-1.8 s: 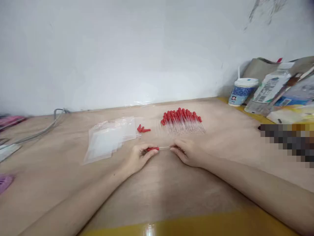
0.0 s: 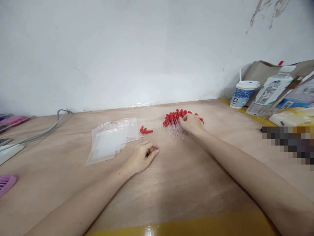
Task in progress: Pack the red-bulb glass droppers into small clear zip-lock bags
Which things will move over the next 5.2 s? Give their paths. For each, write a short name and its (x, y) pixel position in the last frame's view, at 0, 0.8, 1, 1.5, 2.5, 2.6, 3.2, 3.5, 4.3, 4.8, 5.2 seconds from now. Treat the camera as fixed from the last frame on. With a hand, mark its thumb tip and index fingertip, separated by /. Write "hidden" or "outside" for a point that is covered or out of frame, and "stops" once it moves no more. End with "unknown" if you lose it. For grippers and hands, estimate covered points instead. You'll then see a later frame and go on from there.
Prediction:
red rubber bulb: (149, 132) (149, 132) (149, 132) (149, 132) (159, 147) (159, 147) (161, 154) stops
glass dropper tube: hidden hidden (163, 121) (172, 140) (170, 147) (169, 147) (170, 152) stops
left hand: (157, 151)/(158, 151) (158, 152)/(160, 150) (158, 152)/(160, 151) (150, 133)/(150, 131) (160, 150)/(160, 149) (160, 150)/(160, 148) (162, 156)/(166, 154) (164, 156)/(166, 155) (163, 155)/(165, 152) (163, 157)/(165, 154) (162, 155)/(166, 152)
right hand: (181, 119)/(183, 124) (161, 126)/(162, 127) (167, 125)/(168, 125) (183, 142)/(176, 140) (177, 151)/(176, 150) (177, 151)/(176, 150) (176, 153)/(172, 153) (176, 152)/(173, 153) (176, 152)/(175, 155) (173, 153)/(175, 159) (172, 152)/(174, 158)

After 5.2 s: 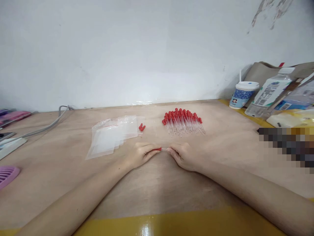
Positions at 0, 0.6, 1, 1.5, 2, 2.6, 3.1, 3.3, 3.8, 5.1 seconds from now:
red rubber bulb: (158, 149) (160, 119) (161, 121) (156, 122) (159, 119) stops
glass dropper tube: (165, 150) (165, 127) hidden hidden hidden hidden hidden hidden hidden hidden
red rubber bulb: (144, 128) (144, 128) (144, 128) (144, 128) (144, 128) (144, 126) (153, 133) (158, 136) (158, 145) (157, 149)
glass dropper tube: hidden hidden hidden hidden hidden (176, 132) (177, 136) (174, 137) (166, 145) (167, 148)
left hand: (159, 151)/(163, 149) (155, 146)/(156, 147) (154, 146)/(157, 147) (155, 146)/(157, 147) (155, 146)/(157, 147) (144, 126)/(142, 126) (147, 124)/(147, 127) (156, 135)/(156, 136) (158, 146)/(158, 147) (162, 152)/(163, 148)
right hand: (169, 149)/(171, 155) (166, 128)/(169, 133) (161, 125)/(165, 126) (156, 125)/(159, 125) (158, 128)/(159, 127) (184, 138)/(181, 136) (183, 139)/(182, 140) (181, 140)/(179, 140) (174, 148)/(172, 149) (175, 150)/(172, 149)

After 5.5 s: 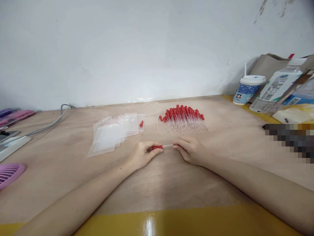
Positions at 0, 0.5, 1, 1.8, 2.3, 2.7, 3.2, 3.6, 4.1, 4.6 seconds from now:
red rubber bulb: (158, 147) (157, 149) (153, 135) (159, 121) (161, 115) hidden hidden hidden hidden hidden
glass dropper tube: (168, 146) (167, 148) (163, 141) hidden hidden hidden hidden hidden hidden hidden
red rubber bulb: (142, 124) (142, 124) (142, 124) (142, 121) (142, 120) (140, 123) (143, 121) (151, 143) (156, 139) (157, 140)
glass dropper tube: (158, 125) (158, 125) (158, 125) hidden hidden (159, 122) (164, 128) (170, 133) (168, 138) (166, 140)
left hand: (162, 150)/(163, 149) (162, 151)/(164, 149) (159, 137)/(153, 132) unknown
right hand: (176, 146)/(174, 148) (172, 147)/(173, 152) (169, 146)/(167, 147) (177, 147)/(175, 147) (177, 143)/(177, 144) (159, 124)/(162, 124) (161, 123)/(161, 123) (177, 136)/(175, 135) (176, 142)/(173, 141) (173, 144)/(169, 144)

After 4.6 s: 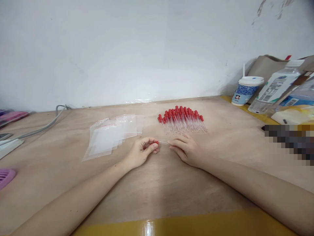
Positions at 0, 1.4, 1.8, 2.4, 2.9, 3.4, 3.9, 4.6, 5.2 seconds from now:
red rubber bulb: (156, 142) (156, 151) (156, 151) (147, 123) (162, 110) hidden hidden hidden hidden
glass dropper tube: (165, 143) (166, 151) (166, 151) (155, 137) hidden hidden hidden hidden hidden
clear zip-lock bag: (129, 125) (129, 125) (129, 125) (129, 125) (128, 125) (127, 125) (127, 125) (168, 160) (165, 157)
left hand: (159, 145)/(159, 145) (162, 153)/(164, 151) (162, 153)/(164, 151) (156, 126)/(149, 123) (166, 111)/(164, 110) (140, 124)/(138, 124) (132, 133)/(134, 134) (150, 167)/(161, 153) (158, 174)/(165, 153)
right hand: (173, 147)/(169, 146) (170, 149)/(169, 153) (169, 149)/(172, 157) (173, 148)/(170, 148) (176, 147)/(176, 151) (176, 148)/(176, 152) (176, 148)/(176, 151) (183, 145)/(184, 149) (180, 162)/(170, 156)

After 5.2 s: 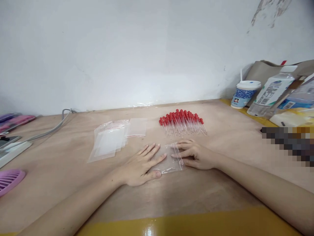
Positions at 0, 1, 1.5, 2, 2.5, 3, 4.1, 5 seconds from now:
clear zip-lock bag: (167, 159) (169, 155) (171, 152) (175, 153) (174, 153) (173, 153) (173, 156) (172, 156)
red-bulb glass dropper: hidden (181, 110) (190, 111) (198, 138) (185, 154) (173, 157) (174, 163) (174, 163)
left hand: (160, 175)/(166, 155) (156, 163)/(162, 154) (156, 164)/(163, 153) (159, 166)/(166, 151) (160, 166)/(166, 149) (162, 166)/(168, 151) (160, 167)/(159, 164) (156, 170)/(165, 163)
right hand: (181, 163)/(171, 158) (175, 109)/(177, 110) (191, 97)/(192, 104) (205, 127)/(204, 133) (194, 156)/(191, 153) (184, 157)/(181, 157) (190, 141)/(190, 143) (196, 104)/(198, 108)

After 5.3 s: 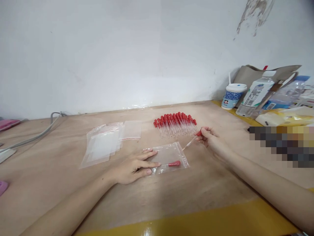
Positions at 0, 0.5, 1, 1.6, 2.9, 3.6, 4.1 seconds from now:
red-bulb glass dropper: (193, 139) (182, 153) (169, 160) stops
red-bulb glass dropper: hidden hidden hidden (181, 114) (183, 145) (171, 155) (171, 155)
left hand: (152, 171)/(161, 165) (153, 172)/(162, 155) (153, 173)/(161, 155) (153, 170)/(161, 157) (153, 170)/(161, 155) (153, 170)/(161, 158) (153, 170)/(161, 158)
right hand: (201, 127)/(203, 130) (190, 152)/(189, 151) (181, 155)/(177, 157) (178, 113)/(177, 111) (191, 139)/(192, 140) (185, 144)/(182, 143) (177, 113)/(178, 112)

